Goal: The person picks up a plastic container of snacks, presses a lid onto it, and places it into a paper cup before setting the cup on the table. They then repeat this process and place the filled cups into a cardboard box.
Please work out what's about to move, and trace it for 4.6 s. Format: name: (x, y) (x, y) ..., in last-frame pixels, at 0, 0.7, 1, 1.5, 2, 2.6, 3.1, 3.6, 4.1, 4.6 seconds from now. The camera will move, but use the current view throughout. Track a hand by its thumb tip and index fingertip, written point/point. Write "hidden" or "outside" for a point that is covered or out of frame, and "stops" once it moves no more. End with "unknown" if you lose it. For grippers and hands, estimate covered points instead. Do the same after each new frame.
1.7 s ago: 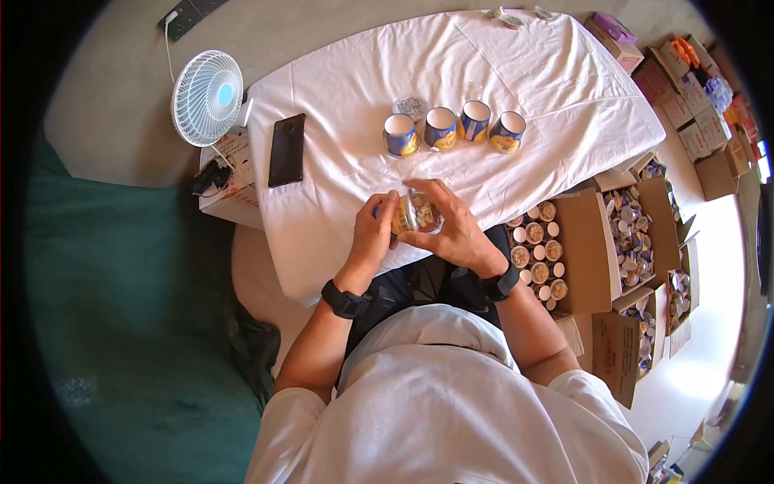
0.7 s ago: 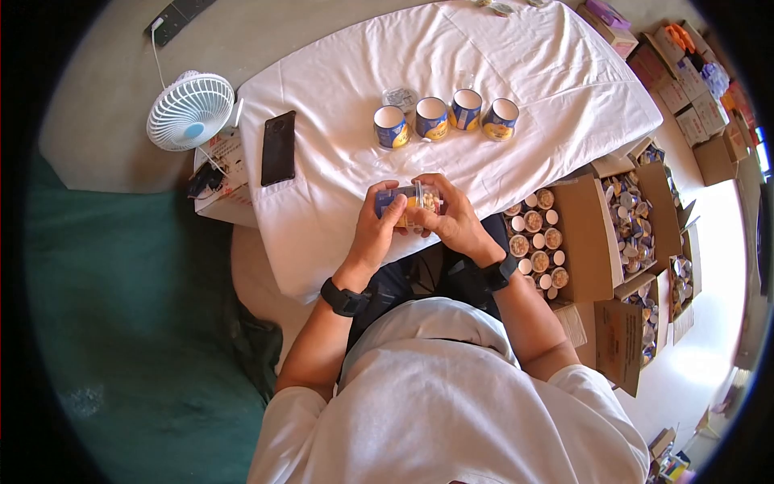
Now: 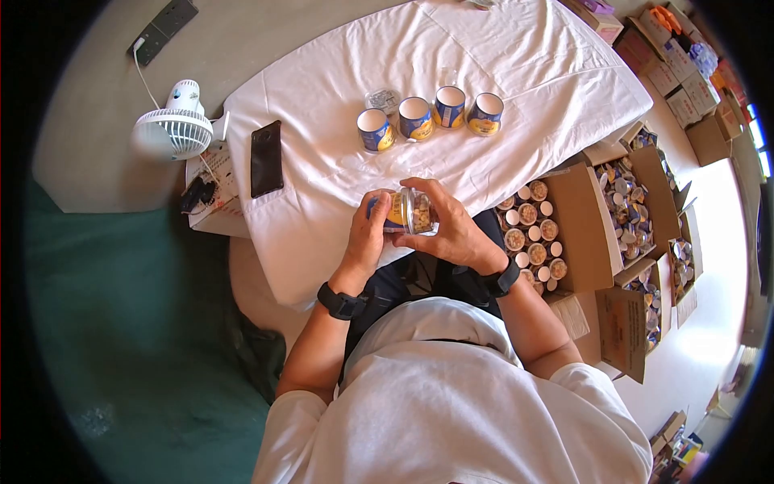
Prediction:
blue and yellow paper cup with clear snack lid: (403, 212) (441, 211) (467, 215) (524, 248) (558, 285) (552, 292) (556, 288) (551, 286) (554, 289) (558, 286)
left hand: (382, 194)/(392, 192) (425, 200)/(426, 191) (453, 202)/(447, 181) (507, 267)/(524, 216) (466, 220)/(469, 196) (459, 219)/(463, 200) stops
right hand: (397, 233)/(409, 180) (442, 235)/(452, 197) (465, 247)/(470, 196) (514, 259)/(523, 223) (560, 284)/(562, 276) (554, 289)/(552, 291) (558, 283)/(555, 286) (554, 284)/(546, 287) (555, 290)/(550, 287) (561, 285)/(544, 290)

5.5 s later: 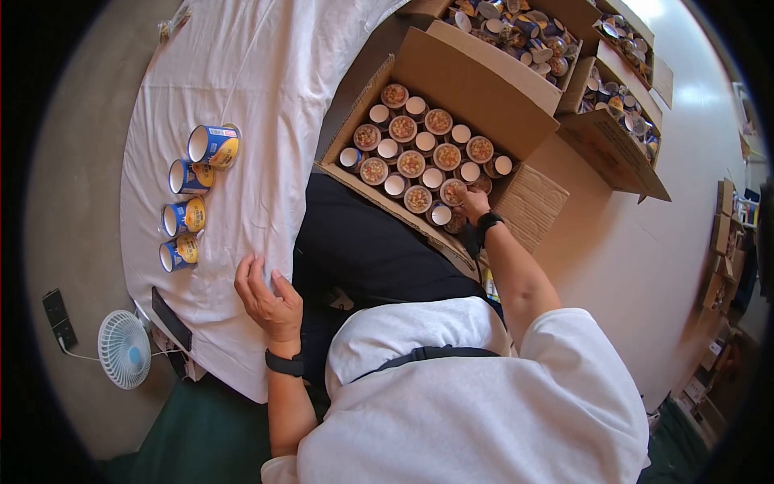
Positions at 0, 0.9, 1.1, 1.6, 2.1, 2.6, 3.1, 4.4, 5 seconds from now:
blue and yellow paper cup: (184, 218) (184, 218) (184, 218) (184, 218) (215, 287) (225, 307) (224, 300) (228, 301) hidden
clear plastic lid container of snacks: (165, 220) (165, 220) (165, 220) (165, 220) (165, 220) (165, 220) (165, 220) (210, 295) (217, 301)
right hand: (458, 188)/(460, 189) (422, 156)/(419, 156) (256, 200)/(257, 190) (167, 251)/(149, 230) (190, 302)/(195, 291) (216, 278)/(214, 269) (191, 324)/(186, 320) (199, 299)/(201, 295) (209, 301)/(206, 289)

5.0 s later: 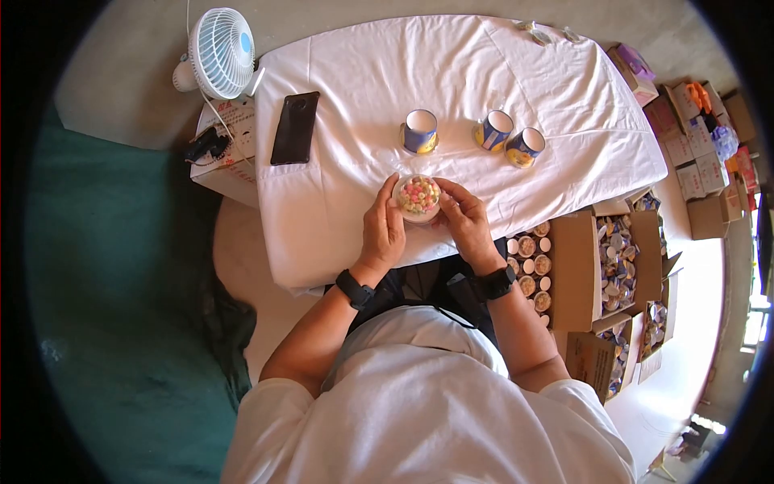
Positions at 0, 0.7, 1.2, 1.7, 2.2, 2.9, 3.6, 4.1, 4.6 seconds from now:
clear plastic lid container of snacks: (417, 196) (417, 205) (426, 224) (429, 225) (434, 221) (438, 235) (438, 228) (440, 235) (444, 240)
left hand: (393, 200)/(395, 176) (390, 189)/(403, 173) (402, 198)/(409, 187) (404, 200)/(411, 189) (411, 200)/(418, 187) (423, 201)/(427, 194) (415, 203)/(416, 185) (429, 202)/(433, 190) (431, 207)/(434, 194)
right hand: (440, 195)/(431, 183) (451, 204)/(436, 183) (453, 191)/(431, 206) (457, 192)/(437, 213) (467, 191)/(443, 210) (459, 199)/(442, 219) (469, 200)/(445, 219) stops

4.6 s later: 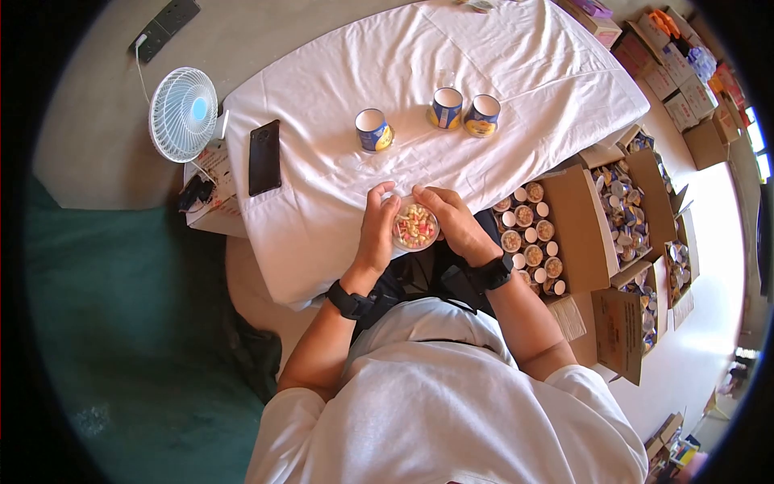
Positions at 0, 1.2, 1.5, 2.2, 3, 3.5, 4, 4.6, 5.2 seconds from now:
blue and yellow paper cup: hidden hidden hidden (403, 216) (400, 209) (406, 200) (398, 193) (406, 208) (414, 223)
clear plastic lid container of snacks: (415, 226) (417, 225) (420, 206) (427, 205) (429, 208) (438, 203) (421, 208) (418, 210) (416, 204)
left hand: (389, 197)/(394, 185) (387, 196)/(399, 187) (387, 194)/(411, 191) (390, 195)/(401, 192) (393, 191)/(404, 189) (392, 190)/(408, 188) (396, 193)/(396, 179) (386, 188)/(420, 195) (381, 185)/(408, 192)
right hand: (420, 185)/(410, 209) (426, 184)/(414, 207) (433, 178)/(417, 200) (416, 221)/(424, 182) (416, 236)/(423, 177) (417, 226)/(431, 176) (430, 193)/(432, 194) (438, 183)/(426, 212) (440, 191)/(430, 184)

